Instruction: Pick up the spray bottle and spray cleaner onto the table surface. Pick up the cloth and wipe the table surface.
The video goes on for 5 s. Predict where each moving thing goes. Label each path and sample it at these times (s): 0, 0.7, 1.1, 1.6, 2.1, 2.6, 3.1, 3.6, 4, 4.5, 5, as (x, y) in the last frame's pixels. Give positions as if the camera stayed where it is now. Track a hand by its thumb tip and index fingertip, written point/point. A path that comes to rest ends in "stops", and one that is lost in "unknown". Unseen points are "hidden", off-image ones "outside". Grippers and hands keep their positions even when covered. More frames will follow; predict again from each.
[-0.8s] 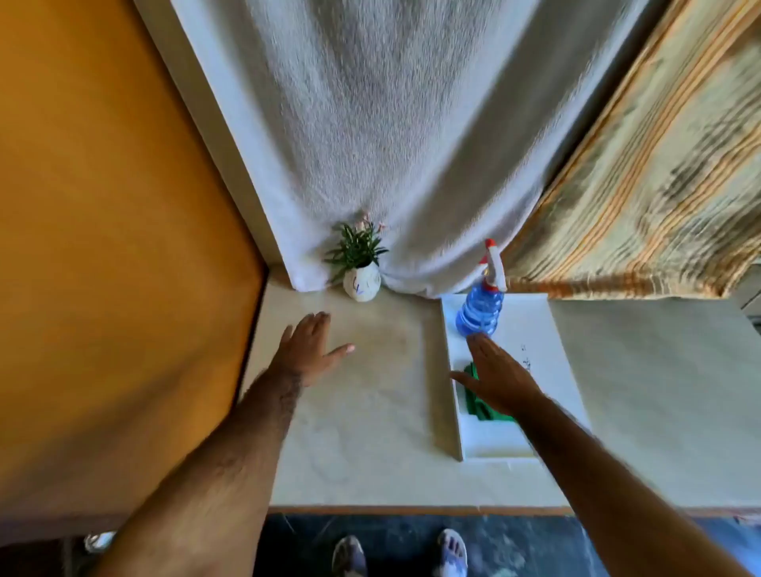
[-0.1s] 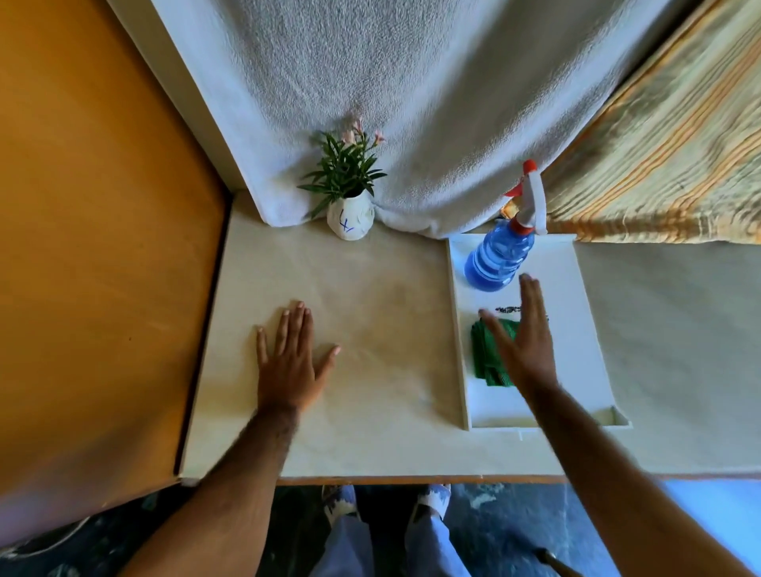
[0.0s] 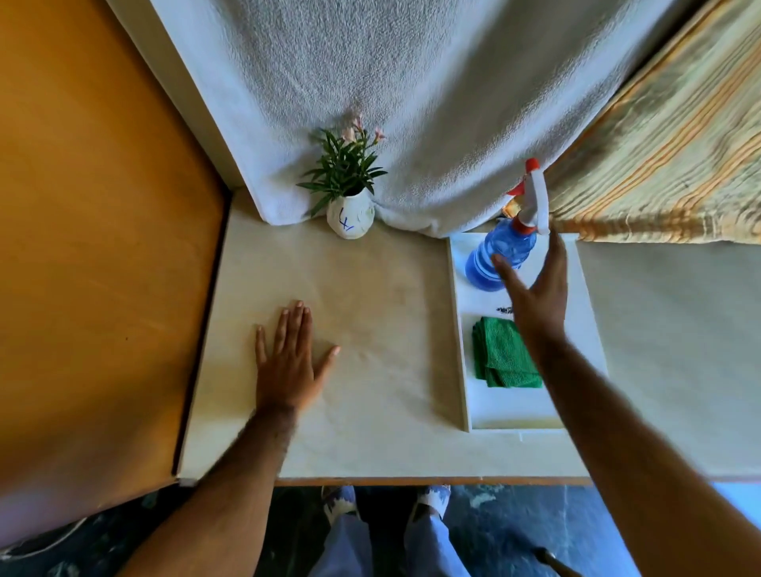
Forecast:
blue spray bottle: (509, 242) (431, 262) (375, 295) (371, 306) (384, 304) (494, 223) (510, 234) stops
folded green cloth: (507, 353) (507, 353) (507, 353) (507, 353) (507, 353) (507, 353) (507, 353) (507, 353) (503, 348) (330, 260) (333, 233)
right hand: (494, 258)/(546, 231) (415, 212)/(417, 196) (344, 264)/(350, 245) (348, 266)/(350, 270) (363, 261)/(363, 261) (492, 199)/(492, 172) (508, 213)/(512, 193) (482, 357)/(510, 310) (524, 374)/(504, 335) (339, 274)/(322, 265) (343, 242)/(327, 239)

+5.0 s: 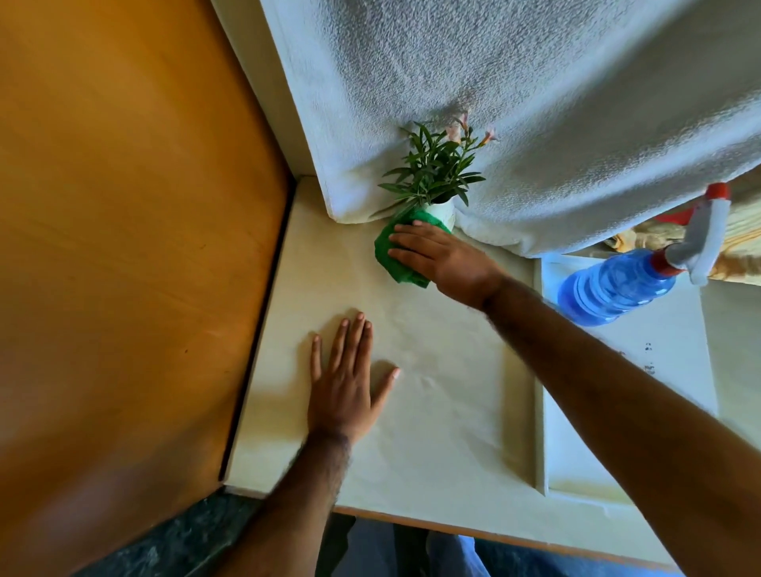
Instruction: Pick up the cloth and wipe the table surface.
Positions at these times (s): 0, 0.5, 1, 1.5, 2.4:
folded green cloth: (410, 246) (406, 259) (423, 267) (416, 257) (436, 319)
right hand: (419, 256)/(400, 249) (407, 266)/(393, 269) (430, 285)/(412, 269) (417, 272)/(400, 269) (450, 328)/(422, 315)

